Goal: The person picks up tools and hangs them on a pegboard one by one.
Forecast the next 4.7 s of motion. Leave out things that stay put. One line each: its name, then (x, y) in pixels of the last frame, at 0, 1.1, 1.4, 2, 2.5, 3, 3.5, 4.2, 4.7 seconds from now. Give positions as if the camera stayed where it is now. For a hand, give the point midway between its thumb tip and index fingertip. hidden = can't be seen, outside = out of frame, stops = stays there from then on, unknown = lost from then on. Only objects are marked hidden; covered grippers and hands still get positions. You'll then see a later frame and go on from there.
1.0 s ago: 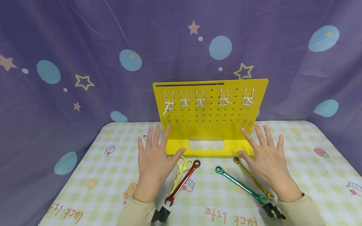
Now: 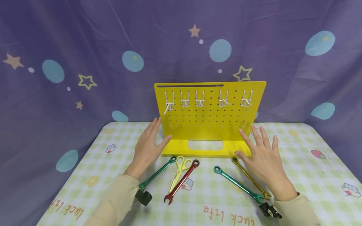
left hand: (161, 126) (161, 113) stops
right hand: (233, 141) (228, 144) (230, 143) (236, 143) (242, 150) (246, 164) (241, 171) (242, 175) (241, 175)

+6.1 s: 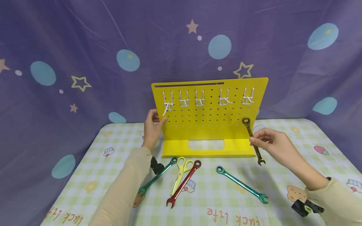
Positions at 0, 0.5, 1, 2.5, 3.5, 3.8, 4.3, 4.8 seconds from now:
gold wrench: (253, 141) (256, 129) (256, 123) (249, 116) (247, 116) (244, 114) stops
right hand: (247, 139) (250, 127) (250, 120) (243, 114) (241, 114) (242, 114) (245, 123) (242, 141)

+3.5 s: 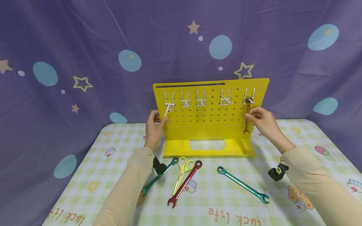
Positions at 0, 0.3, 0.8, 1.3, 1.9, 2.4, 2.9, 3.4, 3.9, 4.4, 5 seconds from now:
green wrench: (243, 184) (243, 184) (243, 184) (243, 184) (243, 184) (243, 184) (243, 184) (242, 184) (243, 184) (240, 179) (237, 171)
right hand: (242, 114) (243, 114) (246, 123) (243, 142) (239, 160) (236, 175) (235, 183) (237, 186) (238, 186) (235, 180) (232, 173)

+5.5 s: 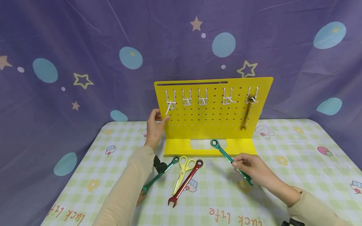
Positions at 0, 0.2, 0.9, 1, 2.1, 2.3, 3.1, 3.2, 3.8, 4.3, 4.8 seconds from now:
green wrench: (232, 162) (230, 158) (230, 145) (231, 143) (239, 126) (238, 126) (235, 122) (235, 122) (231, 121) (230, 118) (227, 117)
right hand: (228, 163) (226, 159) (226, 148) (227, 145) (233, 128) (232, 128) (229, 124) (229, 123) (226, 122) stops

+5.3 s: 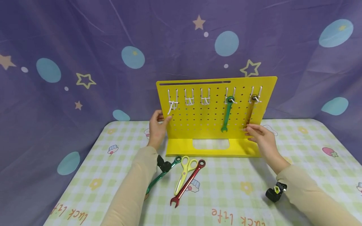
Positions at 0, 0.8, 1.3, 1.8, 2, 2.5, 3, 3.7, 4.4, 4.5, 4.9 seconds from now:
left hand: (164, 114) (165, 115) (164, 115) (163, 114) (159, 117) (161, 130) (179, 155) (190, 176) (190, 180) (190, 180) (194, 173)
right hand: (242, 126) (259, 119) (257, 112) (255, 116) stops

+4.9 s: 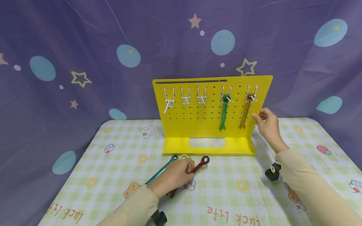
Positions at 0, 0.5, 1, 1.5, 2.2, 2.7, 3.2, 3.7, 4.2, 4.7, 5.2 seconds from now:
red wrench: (188, 176) (197, 159) (199, 138) (199, 125) (199, 119) (200, 117) stops
left hand: (191, 172) (197, 155) (198, 135) (198, 123) (197, 116) (197, 115) (198, 113) (196, 117) (190, 135) (180, 157) (174, 174)

